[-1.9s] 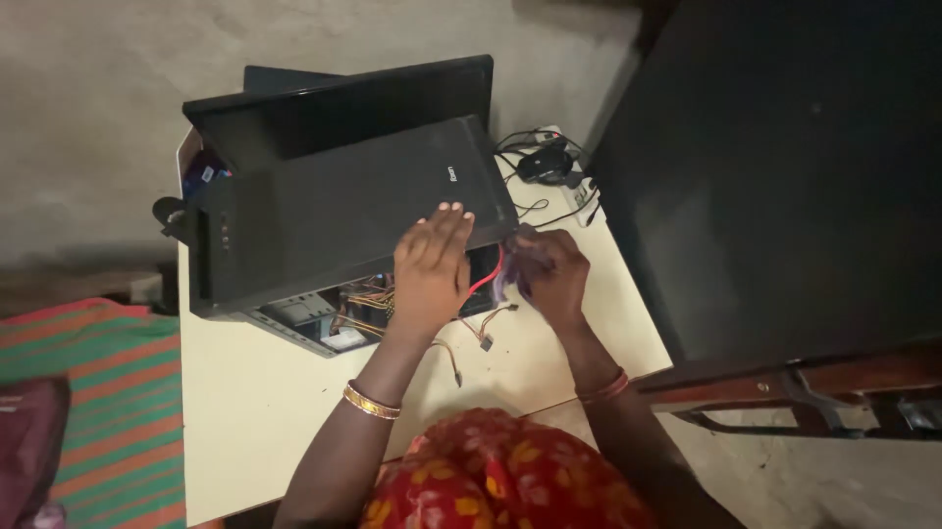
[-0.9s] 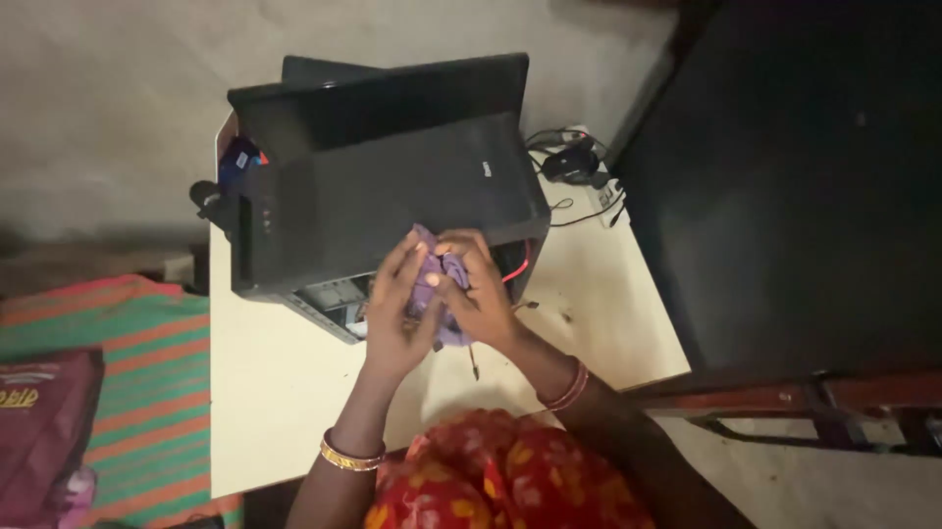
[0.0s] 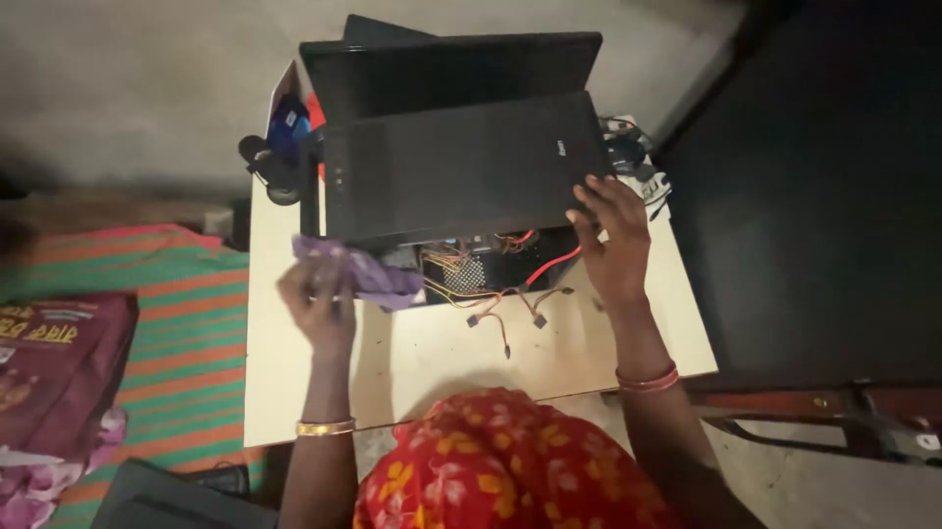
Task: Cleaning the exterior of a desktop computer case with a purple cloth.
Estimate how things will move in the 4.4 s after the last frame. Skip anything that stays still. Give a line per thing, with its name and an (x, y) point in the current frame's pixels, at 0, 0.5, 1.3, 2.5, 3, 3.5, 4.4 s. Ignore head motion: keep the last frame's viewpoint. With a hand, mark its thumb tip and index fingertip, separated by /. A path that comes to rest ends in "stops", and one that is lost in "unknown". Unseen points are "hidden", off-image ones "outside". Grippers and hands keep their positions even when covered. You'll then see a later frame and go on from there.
purple cloth: (361, 273) (365, 273) (459, 323) (575, 255) (585, 251) (513, 220) (434, 243)
left hand: (351, 275)/(349, 258) (370, 271)/(365, 264) (443, 316)/(438, 294) (409, 258)/(415, 211) (409, 257)/(417, 212) (408, 264)/(417, 220) (412, 271)/(417, 234)
right hand: (572, 211)/(579, 189) (571, 209)/(578, 188) (459, 334)/(451, 283) (585, 266)/(587, 243) (593, 255)/(605, 237) (514, 232)/(507, 202) (456, 260)/(439, 230)

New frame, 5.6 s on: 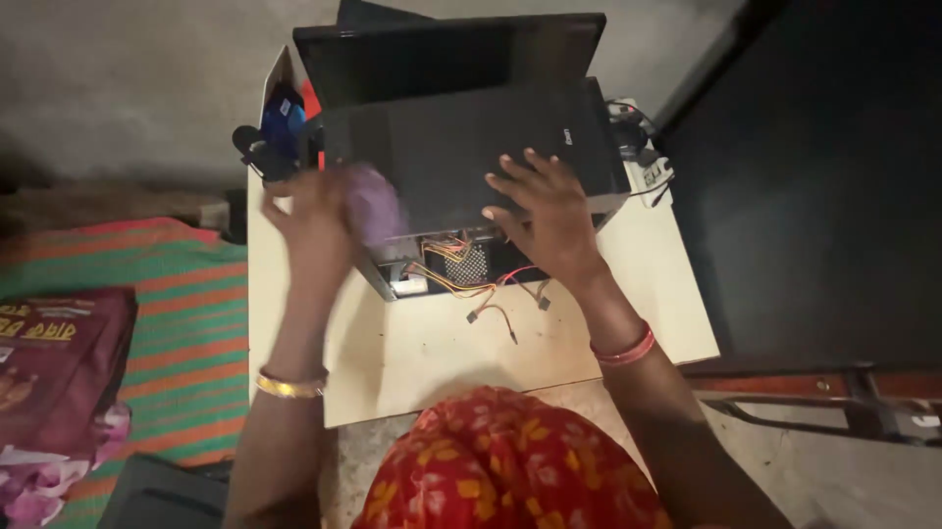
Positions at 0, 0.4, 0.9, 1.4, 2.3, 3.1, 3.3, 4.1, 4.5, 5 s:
purple cloth: (371, 204) (307, 222) (299, 123) (265, 251) (450, 221) (327, 288) (320, 298) (327, 273) (413, 222) (528, 238)
black desktop computer case: (464, 179) (469, 178) (468, 164) (444, 178) (446, 186) (460, 196) (458, 214) (468, 203) (411, 217) (438, 238)
left hand: (354, 217)/(352, 176) (299, 219)/(293, 196) (294, 132)/(282, 127) (273, 259)/(261, 239) (417, 237)/(429, 201) (349, 278)/(335, 263) (339, 285)/(323, 272) (338, 267)/(329, 263) (398, 245)/(379, 178) (509, 261)/(501, 201)
right hand: (488, 213)/(493, 179) (486, 226)/(492, 190) (478, 214)/(484, 179) (466, 237)/(469, 197) (553, 206)/(560, 170) (580, 241)/(584, 222) (583, 250)/(599, 243) (588, 256)/(586, 264) (532, 267)/(510, 257) (515, 300)/(505, 309)

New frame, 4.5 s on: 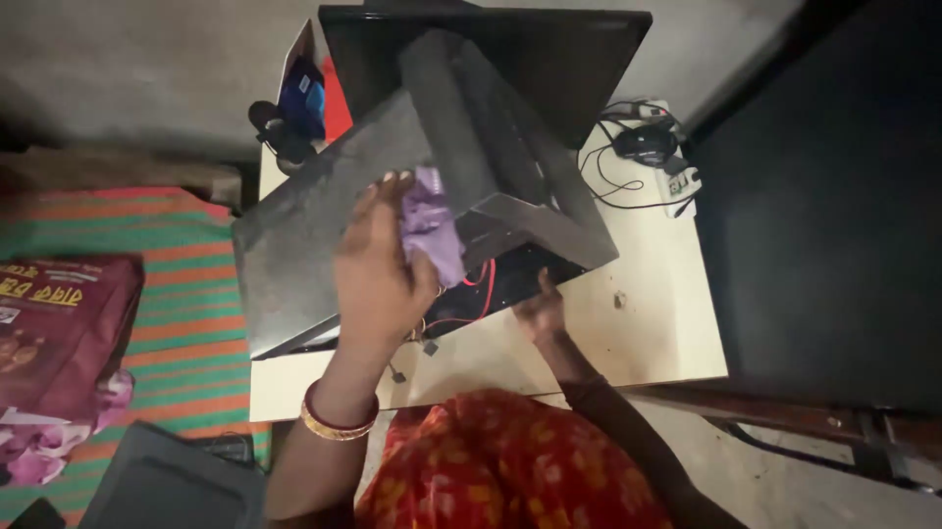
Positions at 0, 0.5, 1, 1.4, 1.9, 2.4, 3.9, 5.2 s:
purple cloth: (431, 225) (549, 249) (594, 215) (606, 248) (566, 220) (599, 186) (572, 170) (485, 140)
black desktop computer case: (427, 213) (453, 236) (478, 206) (486, 229) (502, 210) stops
left hand: (413, 247)/(399, 177) (526, 270)/(524, 209) (573, 220)/(571, 181) (584, 250)/(580, 214) (539, 236)/(550, 192) (413, 254)/(389, 207) (510, 245)/(506, 209) (482, 145)/(478, 106)
right hand: (545, 269)/(523, 257) (524, 300)/(513, 309) (496, 300)/(491, 315) (518, 318)/(512, 340) (608, 289)/(605, 275) (623, 204)/(602, 153) (587, 166)/(569, 149) (492, 145)/(493, 86)

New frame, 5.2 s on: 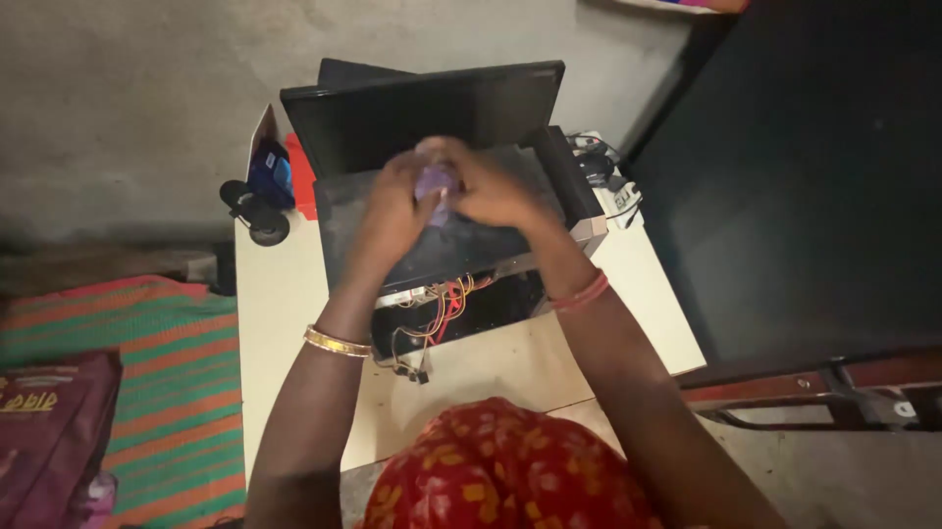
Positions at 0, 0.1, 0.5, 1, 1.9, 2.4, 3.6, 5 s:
purple cloth: (436, 190) (436, 178) (389, 177) (343, 212) (441, 277) (421, 215) (517, 259) (495, 251)
left hand: (434, 195)/(424, 162) (408, 187)/(409, 163) (372, 203)/(378, 192) (321, 239)/(328, 214) (404, 282)/(416, 258) (408, 241)/(427, 231) (485, 271)/(500, 263) (462, 270)/(489, 255)
right hand: (442, 193)/(434, 144) (475, 184)/(471, 148) (497, 200)/(494, 182) (498, 205)/(491, 187) (508, 209)/(494, 187) (507, 208)/(492, 189) (536, 183)/(519, 163) (526, 225)/(523, 191)

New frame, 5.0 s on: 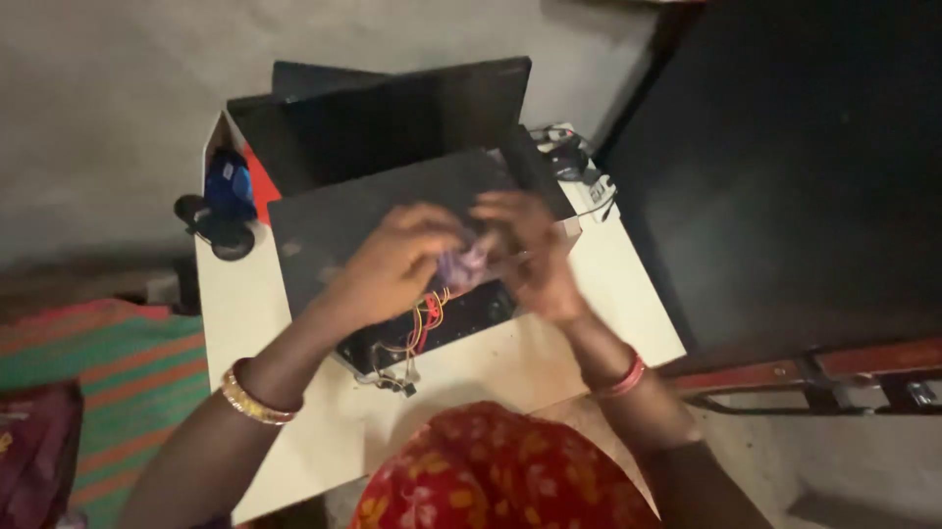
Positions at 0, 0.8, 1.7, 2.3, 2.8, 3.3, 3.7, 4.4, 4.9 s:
purple cloth: (467, 260) (467, 179) (540, 268) (446, 217) (429, 238) (386, 229) (323, 283) (304, 238) (315, 306)
left hand: (434, 281)/(461, 264) (455, 296)/(426, 234) (455, 300)/(427, 237) (455, 308)/(419, 228) (330, 314)/(286, 276) (298, 311)/(286, 278) (349, 322)/(289, 278) (301, 249)/(298, 206) (315, 336)/(324, 291)
right hand: (497, 232)/(492, 197) (477, 189)/(471, 173) (553, 268)/(528, 243) (465, 250)/(441, 222) (455, 260)/(427, 234) (409, 264)/(370, 252) (342, 304)/(307, 247) (430, 263)/(415, 251) (428, 260)/(418, 247)

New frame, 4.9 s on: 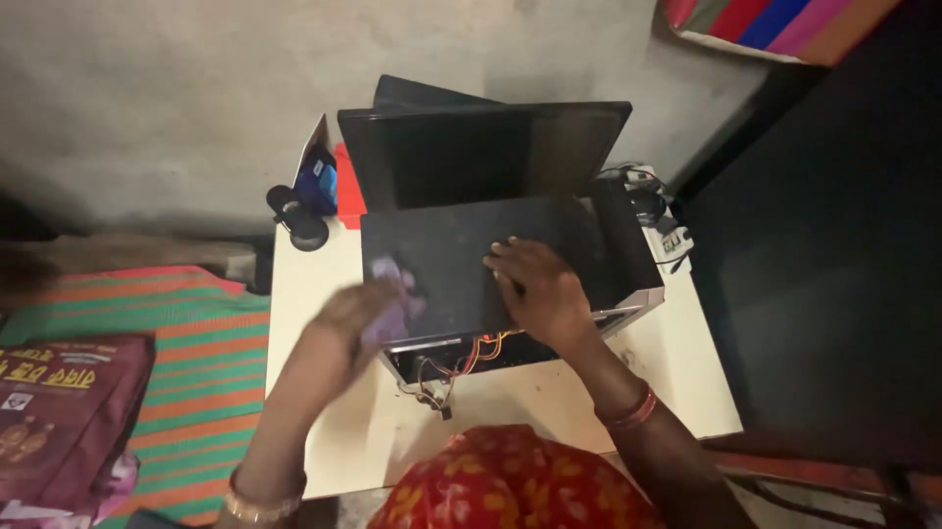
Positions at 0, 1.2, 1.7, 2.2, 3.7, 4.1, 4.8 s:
purple cloth: (389, 297) (392, 301) (411, 291) (395, 275) (399, 259) (443, 309) (456, 211)
left hand: (384, 325)/(400, 285) (390, 321)/(410, 297) (394, 309)/(416, 294) (392, 307)/(407, 285) (391, 276)/(401, 244) (431, 318)/(451, 293) (465, 237)/(478, 215)
right hand: (499, 270)/(491, 257) (581, 258)/(575, 246) (603, 259)/(629, 215) stops

